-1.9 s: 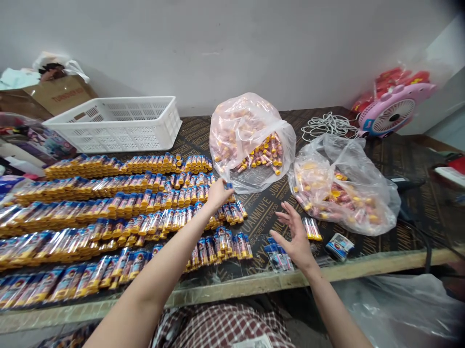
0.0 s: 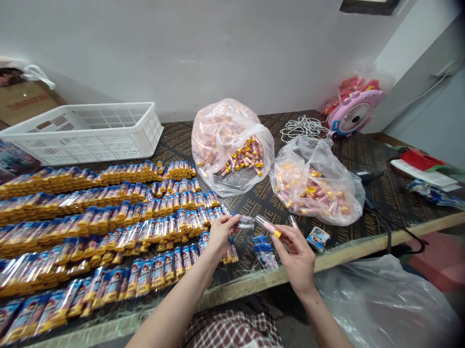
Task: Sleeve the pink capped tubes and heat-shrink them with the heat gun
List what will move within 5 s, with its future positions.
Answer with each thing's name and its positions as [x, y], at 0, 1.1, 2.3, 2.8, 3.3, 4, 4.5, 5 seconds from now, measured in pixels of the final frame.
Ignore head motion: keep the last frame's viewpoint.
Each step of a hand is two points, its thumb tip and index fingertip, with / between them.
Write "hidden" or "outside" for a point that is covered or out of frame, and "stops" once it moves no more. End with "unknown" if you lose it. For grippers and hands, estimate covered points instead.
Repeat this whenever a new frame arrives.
pink tube with yellow cap: [268, 226] [254, 245] [216, 201] hidden hidden hidden hidden hidden
pink tube with yellow cap: [294, 222] [294, 222] [294, 222] [294, 222] [290, 225] [269, 221] [252, 228] [245, 240]
blue printed shrink sleeve: [245, 222] [252, 240] [216, 198] hidden hidden hidden hidden hidden
blue printed shrink sleeve: hidden hidden hidden hidden [260, 248] [241, 215] [236, 218] [244, 233]
left hand: [242, 216]/[239, 221] [259, 238]/[255, 242] [231, 201]/[221, 196] [243, 214]/[238, 214] [255, 247]/[255, 249] [240, 215]/[235, 215] [230, 211]/[230, 217] [250, 230]/[247, 233]
right hand: [276, 239]/[275, 230] [262, 259]/[258, 223] [263, 240]/[277, 208] [284, 219]/[289, 207] [291, 229]/[289, 217] [277, 234]/[274, 223] [263, 240]/[258, 229] [258, 248]/[260, 219]

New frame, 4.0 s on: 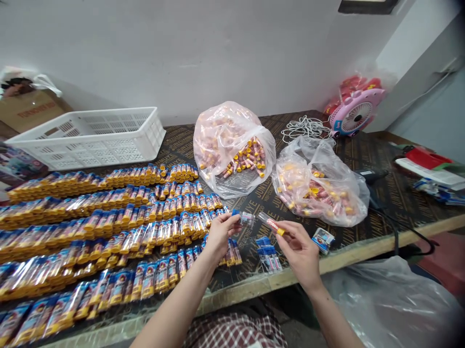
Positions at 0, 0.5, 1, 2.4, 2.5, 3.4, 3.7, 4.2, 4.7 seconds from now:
pink tube with yellow cap: [271, 223] [253, 230] [246, 243] [251, 244] [251, 244] [207, 191] hidden hidden hidden
blue printed shrink sleeve: [243, 217] [238, 220] [247, 235] [253, 239] [253, 239] [207, 190] hidden hidden hidden
left hand: [242, 217]/[237, 217] [232, 213]/[232, 219] [252, 232]/[249, 235] [259, 240]/[254, 243] [259, 240]/[254, 243] [216, 195]/[208, 188] [217, 193]/[209, 192] unknown
right hand: [279, 235]/[276, 225] [266, 242]/[260, 231] [261, 250]/[262, 221] [258, 258]/[263, 220] [258, 257]/[262, 220] [253, 216]/[256, 193] [251, 185]/[252, 175] [245, 164]/[259, 156] [253, 174]/[256, 170]

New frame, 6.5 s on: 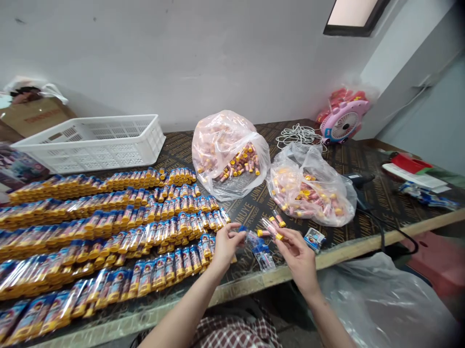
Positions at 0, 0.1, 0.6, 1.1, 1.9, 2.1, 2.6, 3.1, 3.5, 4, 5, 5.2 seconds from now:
pink tube with yellow cap: [272, 229] [265, 229] [247, 236] [239, 245] [244, 253] [240, 248] [198, 194] hidden hidden hidden hidden hidden
pink tube with yellow cap: [263, 233] [263, 233] [263, 233] [263, 233] [263, 233] [263, 233] [263, 233] [262, 232] [276, 226] [273, 226] [244, 233] [243, 236]
blue printed shrink sleeve: [248, 235] [240, 230] [228, 228] [236, 240] [242, 247] [239, 242] [197, 193] hidden hidden hidden hidden hidden
blue printed shrink sleeve: hidden hidden hidden hidden hidden hidden hidden [260, 248] [258, 245] [255, 240] [235, 226] [238, 228]
left hand: [247, 232]/[242, 229] [238, 227]/[234, 228] [219, 220]/[220, 228] [238, 235]/[237, 241] [246, 246]/[246, 246] [242, 238]/[239, 241] [205, 194]/[196, 192] [260, 253]/[258, 248] [254, 249]/[255, 249] [252, 239]/[247, 237] [230, 219]/[232, 223] [239, 225]/[238, 220]
right hand: [278, 241]/[275, 230] [273, 243]/[271, 232] [255, 249]/[250, 239] [251, 256]/[249, 229] [251, 266]/[249, 230] [247, 261]/[249, 224] [257, 247]/[259, 221] [264, 234]/[255, 226] [274, 228]/[271, 214] [281, 234]/[277, 226] [257, 246]/[249, 237] [255, 247]/[250, 230]

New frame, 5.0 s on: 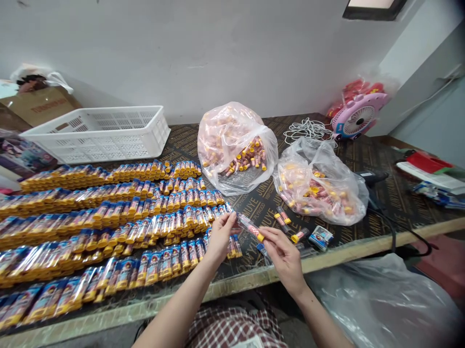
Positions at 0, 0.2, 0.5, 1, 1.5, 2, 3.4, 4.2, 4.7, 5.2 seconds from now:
pink tube with yellow cap: [252, 229] [252, 232] [257, 245] [258, 246] [257, 244] [195, 185] hidden hidden hidden hidden
pink tube with yellow cap: [280, 219] [280, 219] [280, 219] [280, 219] [280, 219] [280, 221] [279, 218] [262, 228] [242, 239] [242, 251]
blue printed shrink sleeve: [243, 221] [246, 224] [256, 239] [257, 240] [255, 239] [194, 183] hidden hidden hidden hidden
blue printed shrink sleeve: hidden hidden hidden hidden hidden hidden [267, 240] [239, 222] [235, 230] [241, 245]
left hand: [238, 214]/[239, 219] [248, 221]/[246, 216] [259, 238]/[257, 241] [262, 241]/[259, 243] [261, 240]/[258, 244] [206, 188]/[198, 186] [260, 245]/[262, 247] [233, 218]/[233, 225] [236, 225]/[237, 219] [245, 241]/[245, 244]
right hand: [266, 243]/[258, 233] [264, 243]/[259, 227] [264, 258]/[265, 220] [264, 260]/[266, 222] [260, 258]/[266, 222] [278, 214]/[279, 208] [281, 222]/[277, 217] [270, 242]/[269, 232] [254, 249]/[247, 235] [251, 265]/[244, 229]

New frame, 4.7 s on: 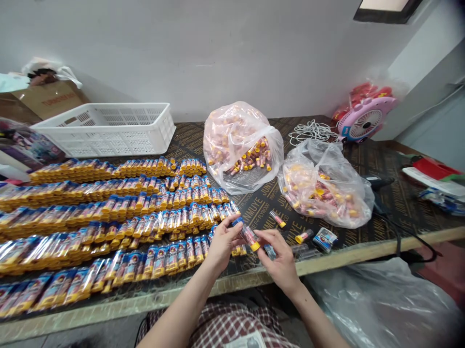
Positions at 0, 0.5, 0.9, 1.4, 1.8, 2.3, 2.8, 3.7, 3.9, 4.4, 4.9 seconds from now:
pink tube with yellow cap: [249, 237] [250, 249] [251, 248] [197, 194] hidden hidden hidden hidden hidden hidden hidden
pink tube with yellow cap: [278, 218] [278, 218] [278, 218] [278, 218] [272, 220] [293, 223] [289, 223] [235, 232] [228, 233] [234, 248] [235, 248]
blue printed shrink sleeve: [242, 228] [248, 243] [250, 242] [197, 192] hidden hidden hidden hidden hidden hidden hidden
blue printed shrink sleeve: hidden hidden hidden hidden hidden [269, 240] [273, 239] [226, 226] [224, 228] [235, 242] [236, 242]
left hand: [244, 223]/[243, 217] [253, 238]/[251, 242] [254, 238]/[248, 243] [211, 194]/[204, 194] [209, 184]/[200, 186] [265, 243]/[263, 242] [266, 242]/[266, 242] [219, 216]/[219, 222] [222, 220]/[223, 222] [241, 239]/[237, 243] [243, 241]/[242, 240]
right hand: [261, 248]/[254, 233] [258, 263]/[252, 227] [258, 262]/[256, 225] [267, 218]/[271, 202] [271, 223]/[269, 217] [290, 223]/[290, 219] [290, 226]/[290, 223] [250, 246]/[245, 236] [245, 248]/[236, 240] [246, 263]/[237, 226] [246, 263]/[241, 226]

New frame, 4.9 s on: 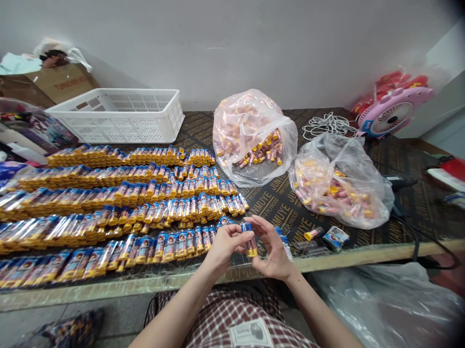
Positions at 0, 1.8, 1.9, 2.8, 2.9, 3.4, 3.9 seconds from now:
pink tube with yellow cap: hidden hidden hidden [273, 201] [278, 210] [291, 226] [296, 213]
pink tube with yellow cap: hidden hidden hidden [274, 193] [278, 203] [289, 220] hidden
left hand: [256, 234]/[253, 233] [182, 196]/[177, 198] [183, 198]/[178, 200] [276, 244]/[271, 236] [275, 245]/[272, 236] [269, 240]/[272, 240] [272, 236]/[266, 230]

